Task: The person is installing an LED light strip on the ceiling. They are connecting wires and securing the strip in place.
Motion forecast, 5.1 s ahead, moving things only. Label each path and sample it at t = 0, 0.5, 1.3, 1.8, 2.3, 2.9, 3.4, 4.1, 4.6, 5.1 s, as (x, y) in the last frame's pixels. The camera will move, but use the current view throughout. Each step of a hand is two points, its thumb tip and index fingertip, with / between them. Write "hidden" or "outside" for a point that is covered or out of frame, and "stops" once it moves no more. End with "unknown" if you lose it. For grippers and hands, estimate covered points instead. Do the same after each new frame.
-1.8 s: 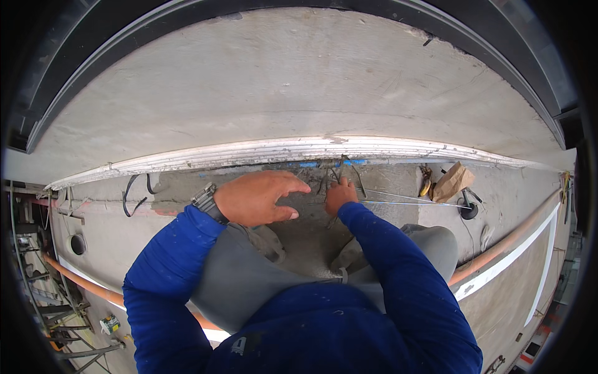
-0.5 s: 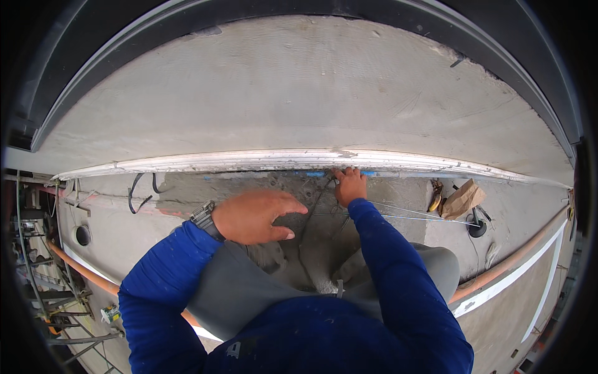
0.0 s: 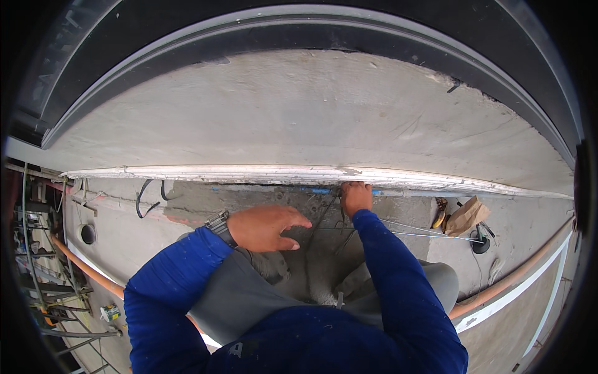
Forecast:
long muddy black rubber strip: (331, 202) (335, 200) (311, 236) (328, 193) (322, 190) (334, 203) (324, 209) (312, 211) (309, 204) (313, 202)
left hand: (294, 248)/(308, 225) (297, 253)/(310, 229) (293, 250)/(311, 226) (293, 250)/(310, 225) (293, 248)/(307, 225) (305, 248)/(324, 225) (294, 248)/(313, 223) (289, 226)/(304, 202) (296, 209)/(302, 200) (297, 215)/(292, 216)
right hand: (346, 194)/(345, 191) (347, 213)/(347, 208) (293, 293)/(283, 288) (334, 202)/(337, 191) (335, 195)/(339, 193) (330, 209)/(332, 203) (320, 214)/(323, 207) (312, 227)/(315, 215) (316, 220)/(322, 218) (323, 205)/(326, 195)

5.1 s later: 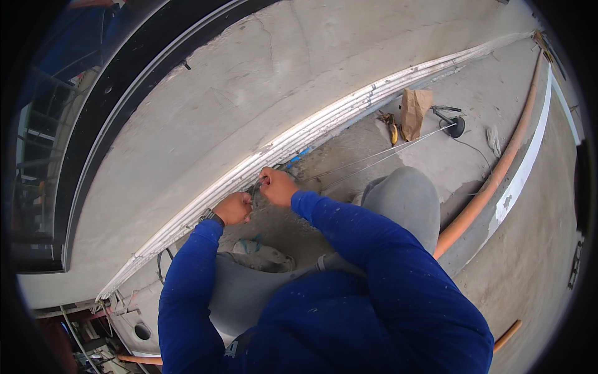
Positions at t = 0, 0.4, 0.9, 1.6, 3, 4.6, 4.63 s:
long muddy black rubber strip: (255, 190) (248, 203) (198, 223) (270, 210) (281, 183) (276, 209) (275, 211)
left hand: (250, 207)/(248, 210) (235, 195)/(241, 193) (185, 233)/(190, 225) (210, 263)/(209, 255) (273, 181)/(272, 180) (205, 229)/(207, 221) (209, 226)/(211, 218)
right hand: (262, 187)/(261, 179) (265, 208)/(254, 182) (278, 218)/(270, 201) (294, 185)/(300, 172) (290, 186)/(293, 184) (303, 175)/(307, 173) (299, 176)/(302, 175)

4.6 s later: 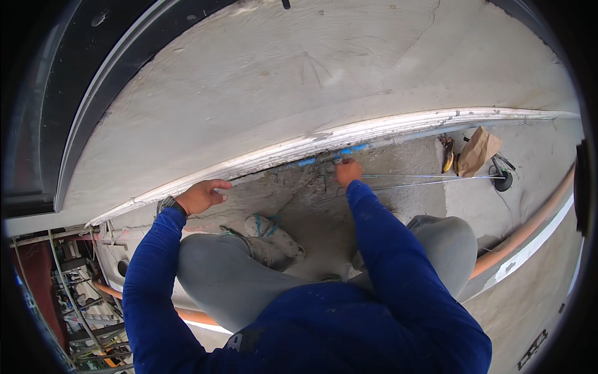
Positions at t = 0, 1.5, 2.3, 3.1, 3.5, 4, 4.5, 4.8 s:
long muddy black rubber strip: (299, 192) (325, 168) (327, 168) (314, 161) (284, 167) (230, 180) (295, 166) (302, 199)
left hand: (223, 198)/(229, 187) (316, 166)/(316, 154) (316, 165)/(322, 154) (301, 171)/(298, 170) (281, 180)/(275, 177) (196, 210)/(189, 211) (189, 255)/(188, 253) (215, 210)/(217, 199)
right hand: (337, 164)/(340, 162) (337, 165)/(336, 165) (338, 169)/(337, 170) (336, 165)/(335, 165) (316, 177)/(314, 165) (308, 173)/(310, 169) (305, 165)/(303, 164) (324, 166)/(322, 171)

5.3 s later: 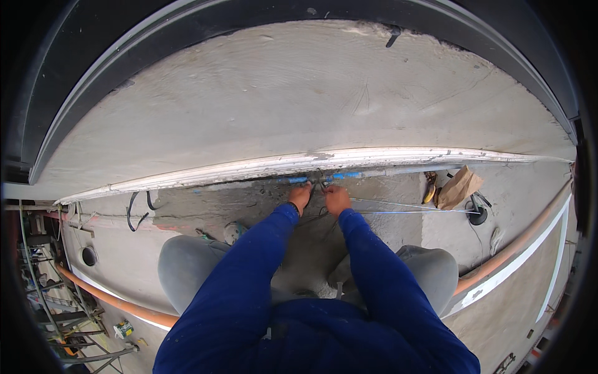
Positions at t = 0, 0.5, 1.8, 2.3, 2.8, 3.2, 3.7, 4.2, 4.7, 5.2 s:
long muddy black rubber strip: (317, 190) (328, 194) (328, 204) (329, 200) (328, 197) (324, 194) (328, 192) (325, 189) (318, 187) (323, 186)
left hand: (308, 182)/(308, 192) (313, 176)/(317, 183) (320, 191)/(318, 195) (322, 189)/(321, 189) (318, 188)/(316, 188) (323, 188)/(319, 191) (324, 187)/(320, 194) (319, 185)/(315, 189) (311, 184)/(307, 184) (316, 181)/(312, 183)
right hand: (325, 191)/(325, 194) (332, 208)/(332, 205) (327, 184)/(331, 184) (334, 188)/(335, 189) (333, 187)/(334, 187) (325, 197)/(325, 197) (325, 199)/(325, 200) (323, 197)/(323, 197) (323, 193)/(322, 192) (325, 191)/(324, 190)

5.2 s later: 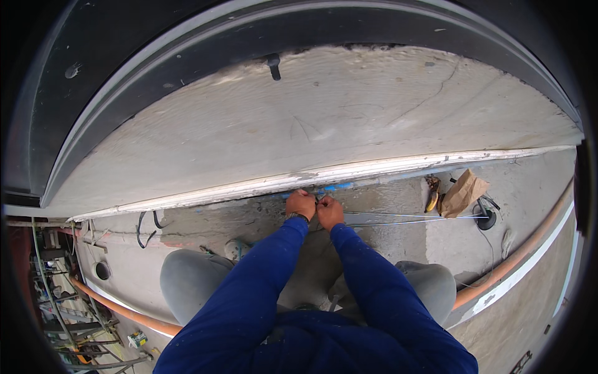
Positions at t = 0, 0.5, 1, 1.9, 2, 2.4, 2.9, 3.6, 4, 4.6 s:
left hand: (310, 195)/(306, 197) (296, 199)/(293, 193) (311, 199)/(305, 199) (311, 197)/(307, 199) (310, 197)/(306, 199) (306, 201)/(304, 199) (301, 207)/(298, 201) (307, 205)/(308, 203) stops

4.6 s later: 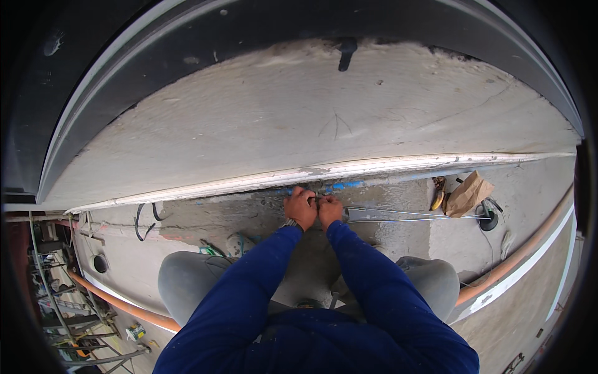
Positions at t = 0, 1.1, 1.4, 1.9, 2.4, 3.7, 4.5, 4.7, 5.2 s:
long muddy black rubber strip: (317, 199) (321, 201) (319, 209) (309, 207) (210, 202) (151, 344) hidden hidden hidden
left hand: (313, 200)/(312, 196) (320, 197)/(318, 196) (310, 192)/(312, 195) (270, 189)/(270, 191) (170, 228)/(169, 227) (111, 330)/(105, 323) (312, 203)/(311, 185) (313, 203)/(312, 185) (318, 199)/(319, 187)
right hand: (321, 200)/(321, 199) (322, 200)/(321, 200) (320, 224)/(323, 223) (335, 196)/(339, 195) (323, 195)/(329, 191) (308, 199)/(316, 200) (330, 197)/(329, 194) (324, 209)/(324, 207) (329, 210)/(329, 209)

